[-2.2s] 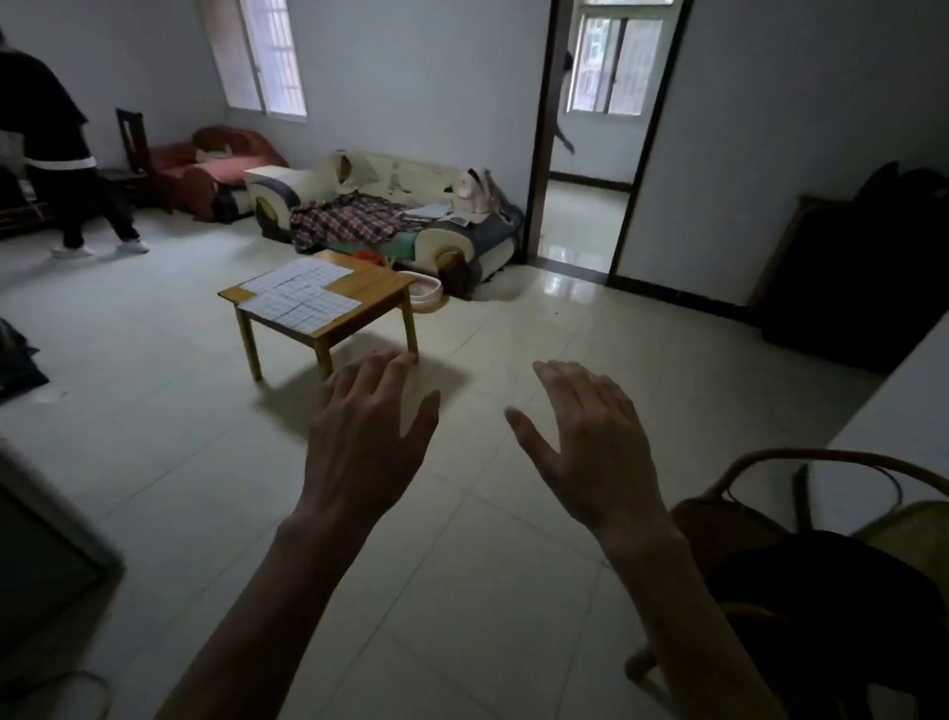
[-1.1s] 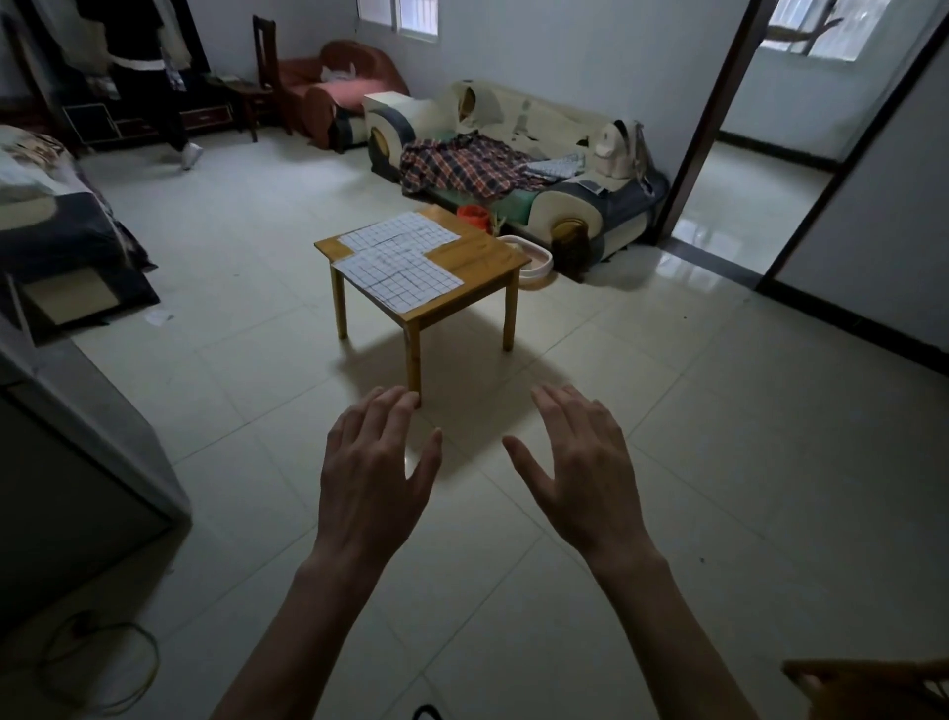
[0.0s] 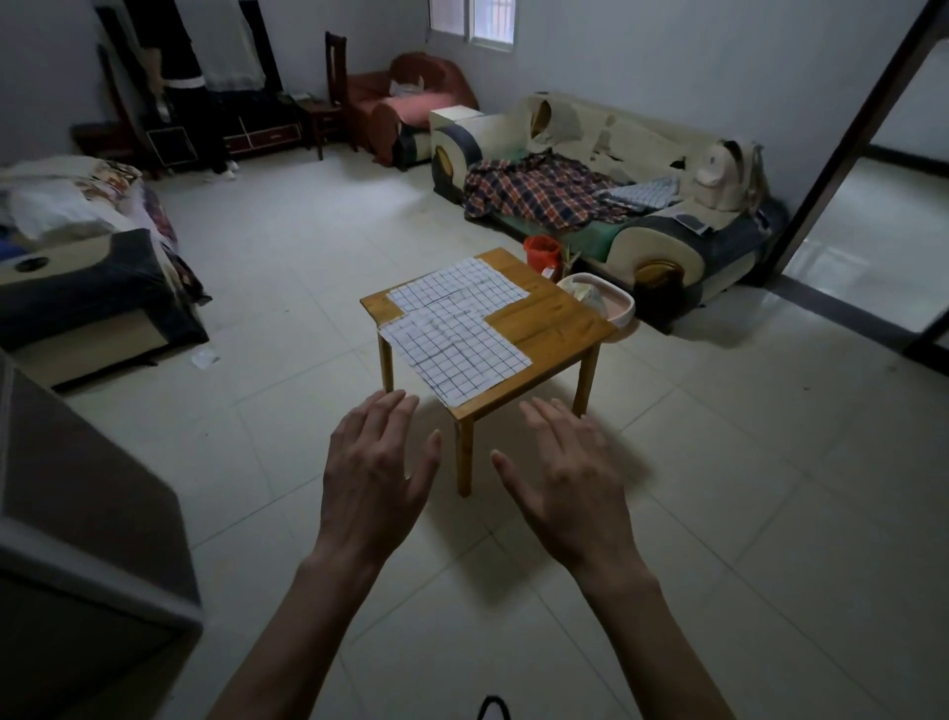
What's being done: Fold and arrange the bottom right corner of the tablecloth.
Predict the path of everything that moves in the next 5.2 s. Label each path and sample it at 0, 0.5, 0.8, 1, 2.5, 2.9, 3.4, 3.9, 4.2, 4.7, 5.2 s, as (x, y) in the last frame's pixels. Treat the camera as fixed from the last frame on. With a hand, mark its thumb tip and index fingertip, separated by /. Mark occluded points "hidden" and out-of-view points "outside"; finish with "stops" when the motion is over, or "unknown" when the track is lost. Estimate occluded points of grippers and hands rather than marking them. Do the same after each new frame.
white grid-patterned cloth: (454, 352) (454, 352) (454, 352) (454, 352) (454, 352) (454, 352) (454, 352) (453, 350) (452, 346) (451, 321) (454, 293)
left hand: (435, 436)/(410, 402) (413, 342)/(394, 323) (387, 297)/(373, 286) (372, 274)/(362, 266) (445, 265)/(433, 260) (443, 302)/(435, 300) (438, 345)/(433, 341) (438, 357)/(432, 352) (433, 352)/(433, 351) (425, 331)/(424, 327) (418, 292)/(418, 296)
right hand: (497, 453)/(526, 407) (461, 350)/(484, 323) (427, 306)/(449, 284) (410, 284)/(433, 265) (472, 263)/(470, 254) (471, 292)/(466, 283) (466, 329)/(459, 322) (464, 345)/(458, 338) (462, 336)/(462, 337) (476, 305)/(474, 307) (489, 275)/(483, 270)

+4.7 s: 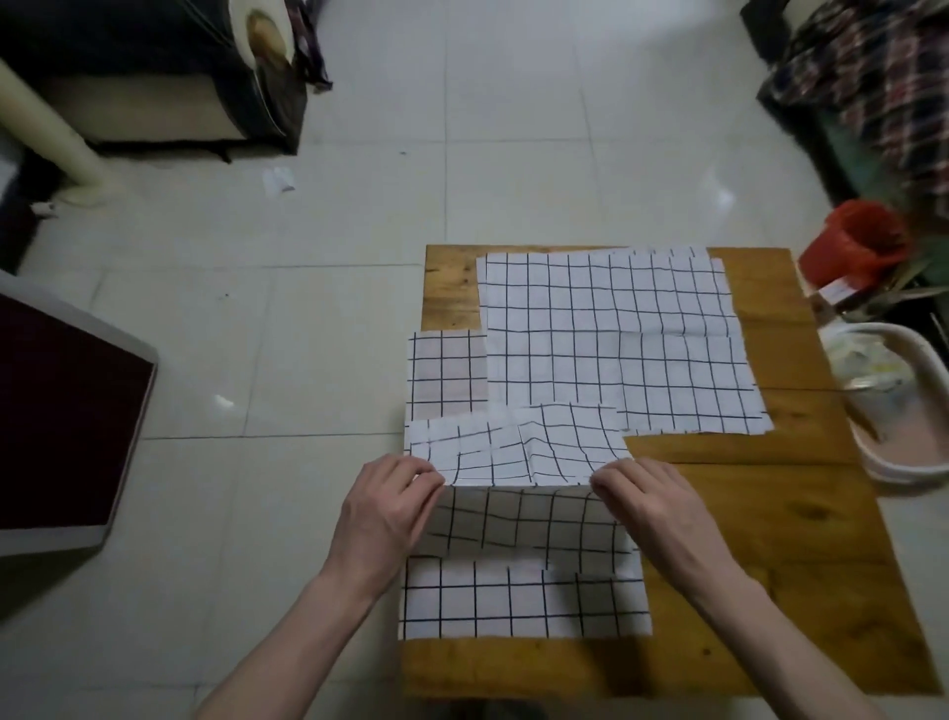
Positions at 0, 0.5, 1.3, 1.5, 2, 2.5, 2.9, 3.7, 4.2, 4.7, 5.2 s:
white grid-patterned cloth: (519, 478) (543, 481) (720, 372) (727, 379) (668, 459) (664, 475) (659, 475) stops
left hand: (432, 491)/(434, 481) (415, 467)/(423, 456) (527, 419)/(582, 351) (563, 488)/(616, 408) (584, 560)/(611, 498) (623, 591)/(631, 523) (684, 634)/(654, 555) (637, 609)/(605, 550) (623, 603)/(589, 552) (624, 602)/(588, 551) (704, 581)/(675, 533)
right hand: (604, 487)/(599, 481) (689, 477)/(682, 459) (890, 358)/(873, 330) (912, 398)/(903, 372) (816, 535)/(788, 497) (770, 563)/(758, 522) (673, 610)/(674, 544) (686, 606)/(685, 545) (748, 588)/(747, 537) (760, 579)/(766, 534) (770, 543)/(793, 515)

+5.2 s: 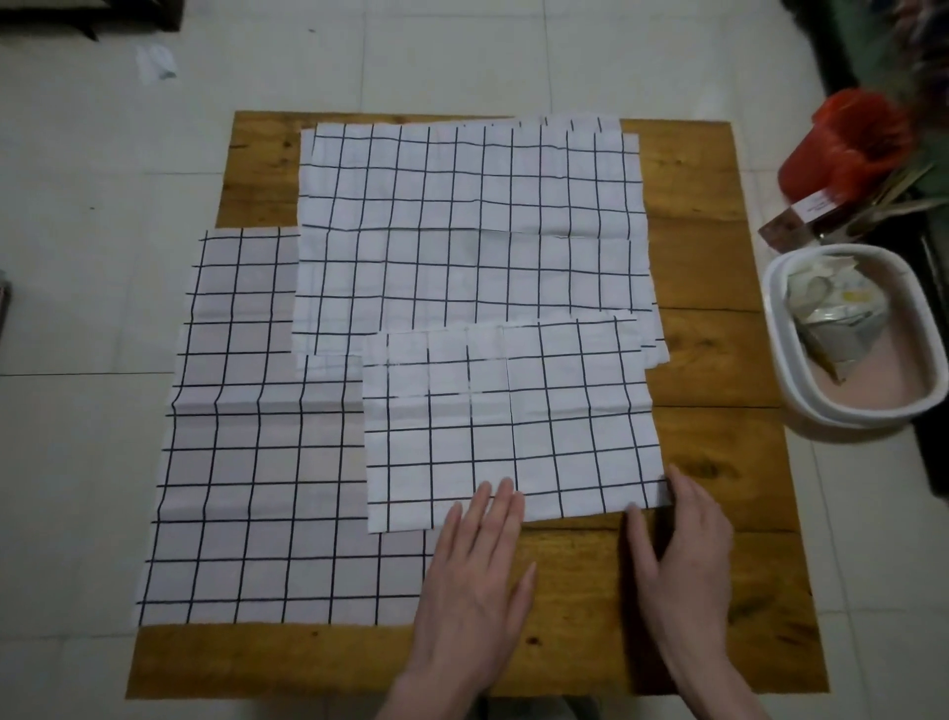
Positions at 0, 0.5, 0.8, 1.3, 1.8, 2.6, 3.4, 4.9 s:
white grid-patterned cloth: (512, 420) (510, 424) (523, 424) (542, 427) (473, 422) (474, 424) (527, 418) (517, 420)
left hand: (533, 559)/(514, 494) (535, 566)/(515, 497) (552, 567)/(529, 502) (532, 575)/(508, 497) (469, 578)/(440, 501) (460, 561)/(414, 498) (488, 548)/(474, 487) (499, 554)/(478, 483)
right hand: (635, 509)/(673, 473) (629, 486)/(659, 475) (638, 500)/(636, 488) (614, 508)/(619, 449) (480, 516)/(479, 461) (512, 461)/(503, 421) (516, 493)/(531, 444) (578, 532)/(605, 471)

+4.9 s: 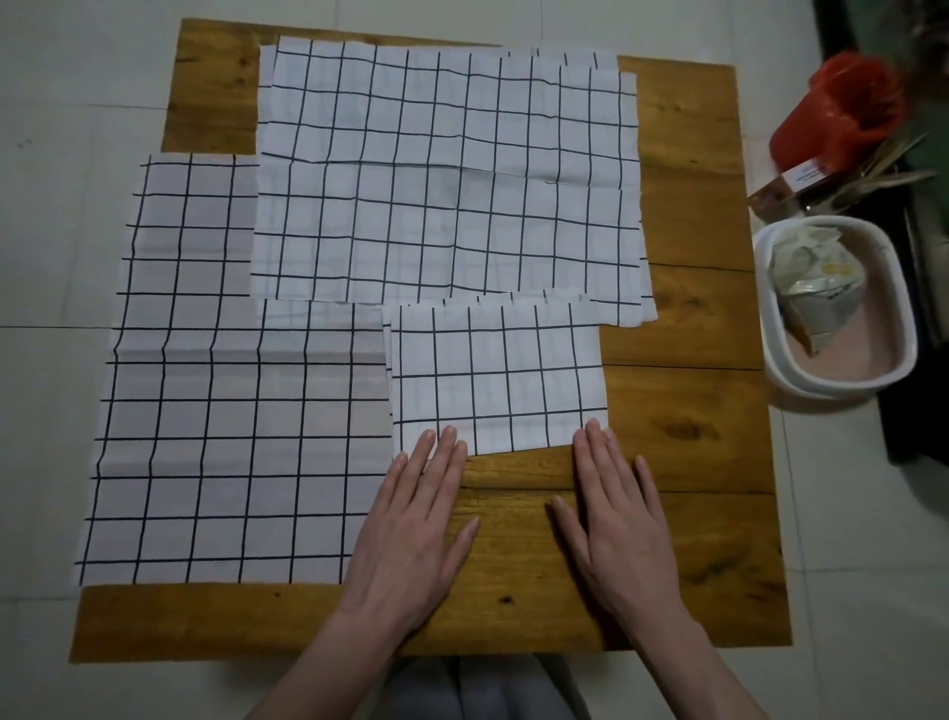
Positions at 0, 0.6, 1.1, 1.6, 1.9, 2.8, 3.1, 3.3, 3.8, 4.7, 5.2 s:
white grid-patterned cloth: (497, 377) (495, 377) (499, 376) (535, 380) (526, 384) (503, 379) (502, 385) (503, 389) (537, 390) stops
left hand: (474, 513)/(453, 442) (490, 504)/(478, 442) (490, 506)/(478, 442) (532, 508)/(513, 446) (540, 515)/(529, 448) (462, 498)/(457, 432) (475, 497)/(476, 443) (485, 506)/(485, 454) (470, 464)/(462, 407) (496, 524)/(490, 445) (494, 508)/(491, 442)
right hand: (557, 492)/(586, 431) (563, 433)/(606, 392) (561, 424)/(603, 403) (594, 429)/(594, 425) (582, 441)/(579, 419) (468, 453)/(473, 401) (519, 418)/(504, 388) (539, 427)/(517, 393) (522, 457)/(538, 406) (499, 516)/(512, 445) (539, 512)/(555, 443)

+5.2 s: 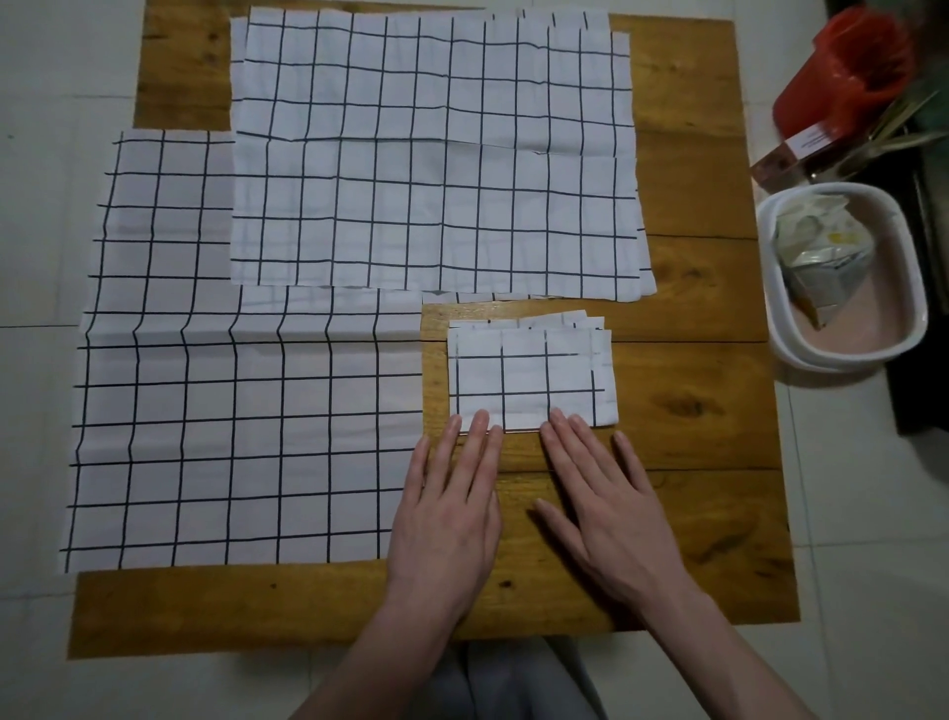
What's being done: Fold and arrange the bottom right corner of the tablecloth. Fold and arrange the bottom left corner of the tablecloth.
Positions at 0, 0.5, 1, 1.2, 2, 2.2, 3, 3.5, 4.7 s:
white grid-patterned cloth: (531, 374) (529, 374) (537, 412) (538, 433) (589, 453) (626, 468) (697, 492) (696, 490) (710, 485)
left hand: (491, 493)/(486, 425) (501, 493)/(489, 426) (508, 484)/(488, 419) (512, 475)/(489, 419) (531, 435)/(529, 419) (572, 453)/(586, 455) (653, 479)/(658, 464) (660, 481)/(664, 464) unknown
right hand: (537, 495)/(552, 424) (573, 470)/(586, 418) (546, 403)/(569, 349) (550, 416)/(577, 387) (632, 457)/(635, 435) (681, 463)/(672, 452) (755, 473)/(759, 486) (750, 472)/(767, 463) unknown

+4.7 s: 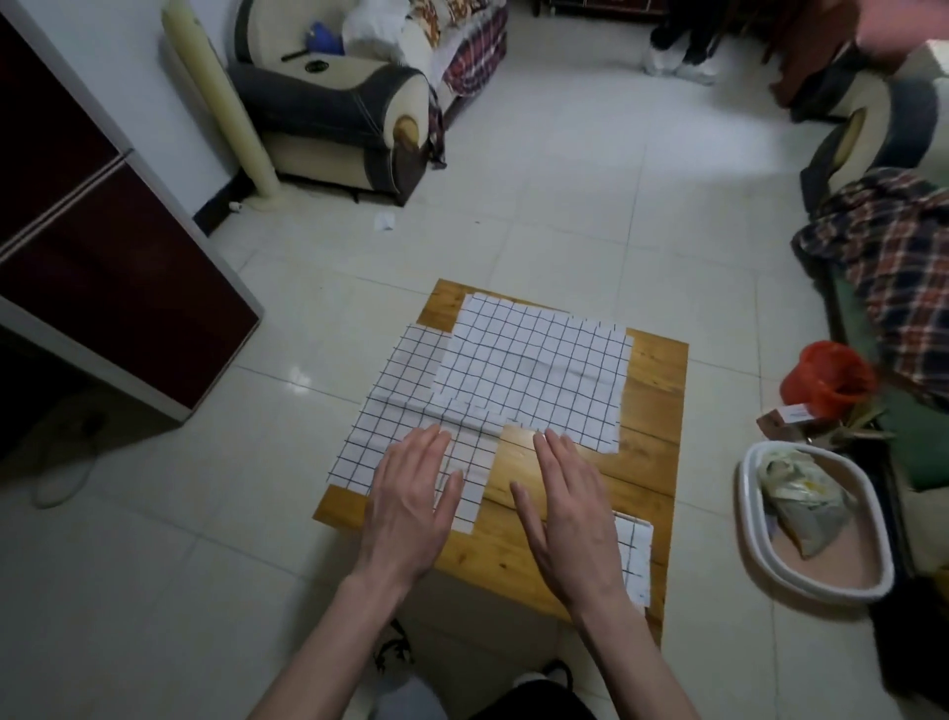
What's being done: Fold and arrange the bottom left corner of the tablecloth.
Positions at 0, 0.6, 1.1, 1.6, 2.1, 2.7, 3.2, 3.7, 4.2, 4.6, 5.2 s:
pale pinkish grid-patterned cloth: (408, 425) (408, 425) (408, 425) (408, 425) (437, 420) (435, 429) (426, 419) (434, 372) (453, 365) (462, 405) (463, 435)
left hand: (455, 470)/(442, 433) (398, 420)/(403, 393) (400, 396)/(402, 376) (400, 396)/(404, 383) (408, 413)/(416, 400) (402, 413)/(406, 411) (376, 400)/(376, 397) (378, 331)/(380, 327) (372, 368)/(387, 357) (362, 436)/(393, 413) (353, 486)/(385, 455)
right hand: (518, 482)/(541, 434) (438, 423)/(472, 388) (440, 406)/(465, 378) (446, 407)/(463, 383) (458, 435)/(460, 412) (455, 436)/(454, 427) (448, 420)/(448, 411) (490, 366)/(489, 354) (496, 392)/(497, 385) (505, 468)/(497, 433) (488, 506)/(490, 478)

